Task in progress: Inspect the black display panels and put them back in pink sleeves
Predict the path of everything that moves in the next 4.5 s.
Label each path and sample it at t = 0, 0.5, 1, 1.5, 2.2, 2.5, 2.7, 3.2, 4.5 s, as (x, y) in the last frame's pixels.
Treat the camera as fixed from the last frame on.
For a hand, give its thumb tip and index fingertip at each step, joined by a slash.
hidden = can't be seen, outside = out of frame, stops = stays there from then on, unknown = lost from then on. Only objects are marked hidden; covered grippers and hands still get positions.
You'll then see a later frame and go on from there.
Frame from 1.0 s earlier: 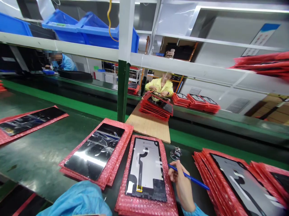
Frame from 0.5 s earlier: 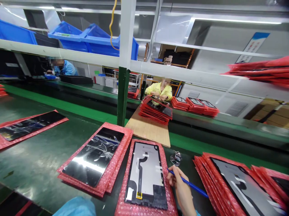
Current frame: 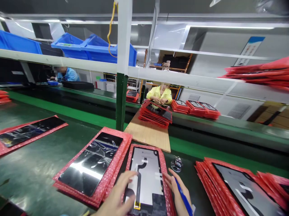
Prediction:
blue pen: (184, 198) (177, 201) (215, 176) (230, 175) (227, 172) (216, 166) (191, 160) (187, 164) (194, 165)
black display panel with clear film: (146, 181) (144, 181) (170, 155) (183, 143) (184, 141) (169, 135) (153, 122) (149, 120) (151, 125)
left hand: (129, 190)/(132, 179) (138, 166)/(137, 164) (151, 159)/(169, 152) (186, 176)/(194, 179) (157, 126)/(154, 131) (142, 119)/(142, 121) (129, 122)/(131, 122) (125, 123)/(127, 124) (127, 116)/(128, 116)
right hand: (173, 175)/(168, 170) (165, 181)/(161, 176) (208, 163)/(182, 156) (221, 161)/(189, 144) (217, 160)/(196, 145) (200, 145)/(184, 141) (175, 144)/(185, 131) (172, 149)/(184, 133) (174, 160)/(176, 135)

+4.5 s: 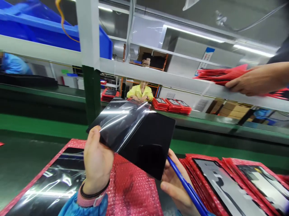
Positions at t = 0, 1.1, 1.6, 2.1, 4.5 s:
blue pen: (187, 186) (190, 197) (187, 204) hidden hidden
black display panel with clear film: (133, 136) (133, 154) (129, 155) (133, 166) (172, 175)
left hand: (98, 127)/(100, 126) (99, 125)/(99, 127) (97, 125)/(98, 126) (109, 129)/(112, 135) (148, 181)/(135, 146)
right hand: (164, 184)/(163, 145) (166, 176)/(161, 179) (169, 190)/(155, 187) unknown

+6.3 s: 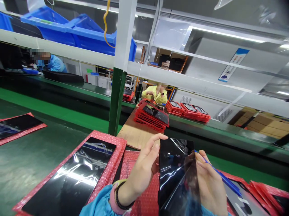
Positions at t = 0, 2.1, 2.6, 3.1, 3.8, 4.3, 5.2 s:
blue pen: (221, 175) (229, 184) (196, 175) (177, 170) (167, 178) (170, 182) (186, 176)
black display panel with clear film: (177, 179) (177, 183) (169, 169) (148, 181) (139, 206) (145, 209) (79, 171)
pink bubble-wrap sleeve: (142, 195) (142, 195) (142, 195) (142, 195) outside outside (77, 177)
left hand: (160, 144)/(166, 140) (156, 159)/(160, 127) (152, 151)/(155, 130) (129, 188)/(132, 172) (124, 180)/(124, 179) (139, 171)/(139, 169) (78, 147)/(82, 139)
right hand: (198, 159)/(201, 152) (196, 160)/(203, 161) unknown

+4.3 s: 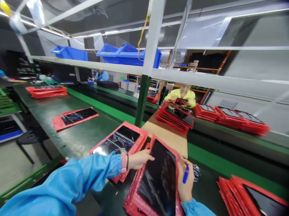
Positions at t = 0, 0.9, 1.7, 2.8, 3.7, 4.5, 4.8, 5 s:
blue pen: (186, 174) (208, 180) (194, 209) outside (234, 181) (233, 174) (231, 182) (236, 190)
black display panel with clear film: (159, 178) (118, 142) (120, 140) stops
pink bubble-wrap sleeve: (157, 181) (116, 146) (120, 142) stops
black display panel with clear film: hidden (159, 190) (159, 187) (175, 167) (173, 150) (185, 146) (189, 146) (197, 149)
left hand: (156, 155)/(157, 155) (117, 129)/(119, 125) (145, 173)/(146, 163) (173, 149)/(172, 139) (168, 125)/(167, 120) (179, 151)/(192, 152) (187, 165)/(194, 172) (170, 132)/(170, 135)
right hand: (181, 162)/(183, 162) (200, 166)/(200, 163) (173, 191)/(183, 208) (230, 185)/(223, 181) (197, 153)/(197, 152) (217, 157)/(199, 146) (213, 165)/(199, 149) (225, 173)/(207, 150)

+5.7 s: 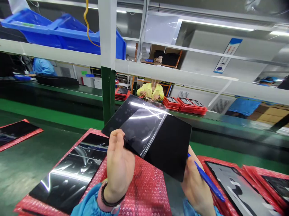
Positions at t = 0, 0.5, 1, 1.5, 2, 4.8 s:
blue pen: (206, 178) (189, 178) (194, 186) (210, 193) (240, 210) (262, 184)
black display panel with clear film: (150, 136) (145, 133) (146, 133) (151, 141) (149, 149) (191, 177)
left hand: (119, 133)/(122, 133) (115, 134)/(119, 135) (112, 126)/(113, 124) (114, 125)/(115, 124) (115, 126)/(116, 128) (158, 187)/(138, 144)
right hand: (187, 157)/(183, 141) (167, 166)/(180, 137) (171, 177)/(174, 142) (177, 166)/(174, 153) (196, 169)/(196, 183) (229, 174)/(259, 184)

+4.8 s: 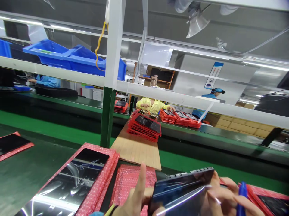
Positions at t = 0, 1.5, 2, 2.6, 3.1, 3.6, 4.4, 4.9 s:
blue pen: (242, 199) (215, 188) (213, 188) (210, 188) (187, 178) (154, 185) (176, 187) (176, 185)
black display panel with clear film: (183, 195) (170, 198) (164, 196) (170, 200) (158, 209) outside outside (66, 193)
pink bubble-wrap sleeve: (131, 186) (131, 186) (131, 186) (131, 186) (131, 186) outside outside (64, 200)
left hand: (152, 207)/(134, 160) (144, 158)/(148, 142) (145, 159)/(149, 142) (147, 177)/(156, 152) (139, 169)/(134, 153) (114, 204)/(113, 191) (119, 197)/(117, 188) (78, 164)/(81, 166)
right hand: (216, 190)/(241, 200) (188, 167)/(195, 166) unknown

